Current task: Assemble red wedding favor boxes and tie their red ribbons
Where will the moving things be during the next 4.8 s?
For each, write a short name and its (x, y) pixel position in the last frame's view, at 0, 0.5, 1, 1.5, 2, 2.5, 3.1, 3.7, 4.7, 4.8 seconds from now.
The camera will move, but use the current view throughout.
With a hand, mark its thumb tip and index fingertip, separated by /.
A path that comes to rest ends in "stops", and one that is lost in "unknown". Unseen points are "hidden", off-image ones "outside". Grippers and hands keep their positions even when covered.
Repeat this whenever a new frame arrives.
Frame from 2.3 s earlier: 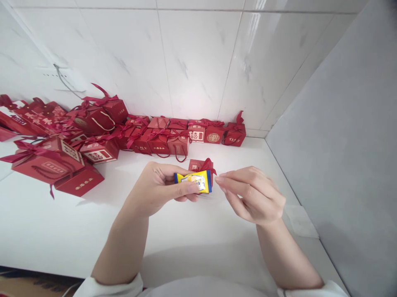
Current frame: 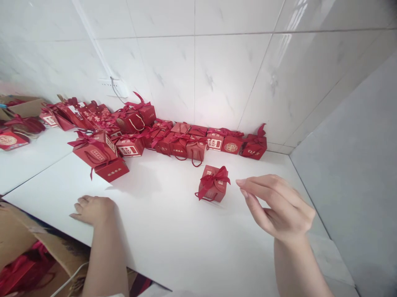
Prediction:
left hand: (101, 196)/(84, 197) (105, 196)/(89, 192) (98, 192)/(80, 188) (127, 183)/(112, 182) (202, 175)/(200, 172) (207, 179)/(201, 179) (213, 174)/(197, 167) (212, 171)/(209, 168) (207, 170)/(207, 170) (203, 166)/(203, 164)
right hand: (248, 189)/(241, 187) (250, 188)/(242, 186) (250, 188)/(242, 186) (225, 184)/(226, 163) (226, 172)/(225, 174) (208, 187)/(203, 196) (221, 193)/(222, 201) (232, 168)/(231, 174) (230, 184)/(230, 187) (234, 174)/(231, 175)

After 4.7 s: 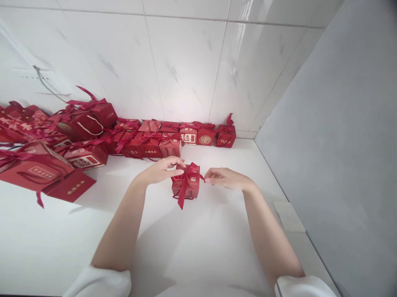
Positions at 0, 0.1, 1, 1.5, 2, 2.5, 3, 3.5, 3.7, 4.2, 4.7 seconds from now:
left hand: (184, 171)/(184, 171) (178, 167)/(178, 165) (181, 176)/(174, 176) (182, 172)/(175, 177) (180, 175)/(170, 178) (179, 176)/(169, 178) (185, 173)/(187, 171) (186, 172)/(186, 173) (190, 172)/(185, 173) (190, 175)/(184, 172) (191, 173)/(191, 164)
right hand: (208, 180)/(209, 182) (210, 169)/(207, 171) (195, 172)/(200, 177) (198, 171)/(201, 176) (199, 174)/(203, 179) (201, 174)/(202, 174) (175, 187)/(174, 186) (201, 194)/(200, 197) (201, 194)/(200, 197) (204, 208)/(204, 210) (202, 172)/(206, 181)

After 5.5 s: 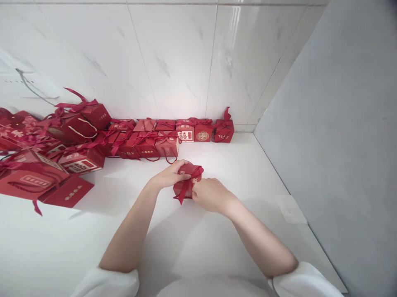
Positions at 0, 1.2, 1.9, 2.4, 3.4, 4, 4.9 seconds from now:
red favor box with ribbon bow: (187, 181) (185, 180) (188, 189) (189, 191) (175, 171) (174, 179) (182, 176)
left hand: (194, 175)/(193, 168) (182, 166)/(180, 165) (191, 185)/(189, 186) (194, 183)/(190, 183) (169, 155)/(167, 154) (166, 167)/(170, 156) unknown
right hand: (198, 193)/(199, 202) (203, 171)/(197, 169) (195, 175)/(202, 176) (200, 166)/(205, 174) (198, 162)/(201, 164) (192, 181)/(194, 179) (189, 186)/(186, 163)

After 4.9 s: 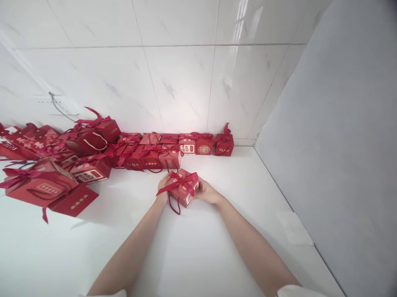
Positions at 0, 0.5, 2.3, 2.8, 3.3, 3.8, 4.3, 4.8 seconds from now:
red favor box with ribbon bow: (184, 188) (195, 176) hidden (187, 176) (182, 186) (186, 192) (191, 195) (191, 195)
right hand: (190, 199)/(187, 175) (205, 174)/(204, 169) (214, 173)/(210, 173) (214, 172)/(207, 180) (217, 171)/(208, 170) (207, 176)/(204, 175) (205, 174)/(200, 177) (198, 182)/(193, 179)

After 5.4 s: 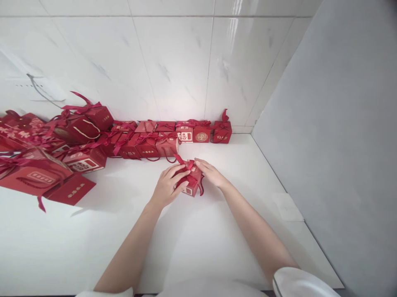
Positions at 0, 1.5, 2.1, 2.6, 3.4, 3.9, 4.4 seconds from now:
red favor box with ribbon bow: (190, 179) (191, 181) (194, 182) (193, 181) (200, 179) (186, 169) (194, 165)
left hand: (186, 182)/(190, 172) (183, 184)/(189, 175) (186, 182)/(191, 176) (185, 181)/(187, 167) (182, 181)/(177, 164) (175, 169)/(178, 163) (184, 165)/(182, 157)
right hand: (196, 162)/(189, 162) (194, 179)/(201, 187) (205, 178)/(208, 179) (199, 174)/(210, 185) (210, 161)/(209, 163) (201, 158)/(206, 150) (204, 162)/(200, 156)

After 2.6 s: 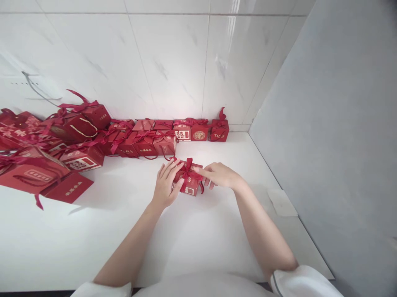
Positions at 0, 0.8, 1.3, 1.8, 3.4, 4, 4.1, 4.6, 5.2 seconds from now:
red favor box with ribbon bow: (189, 178) (197, 176) (184, 167) (191, 163) (194, 158) (194, 157) (191, 155) stops
left hand: (182, 178)/(184, 164) (179, 178)/(174, 161) (172, 166)/(175, 161) (181, 162)/(180, 155) (182, 163)/(184, 153) (182, 162)/(183, 153) (178, 159)/(178, 152) (188, 161)/(186, 155) (176, 157)/(182, 160)
right hand: (196, 171)/(206, 182) (206, 158)/(206, 160) (197, 156)/(203, 148) (201, 160)/(197, 154) (205, 158)/(204, 149) (209, 157)/(207, 149) (206, 157)/(206, 150) (203, 160)/(203, 149) (209, 156)/(202, 153)

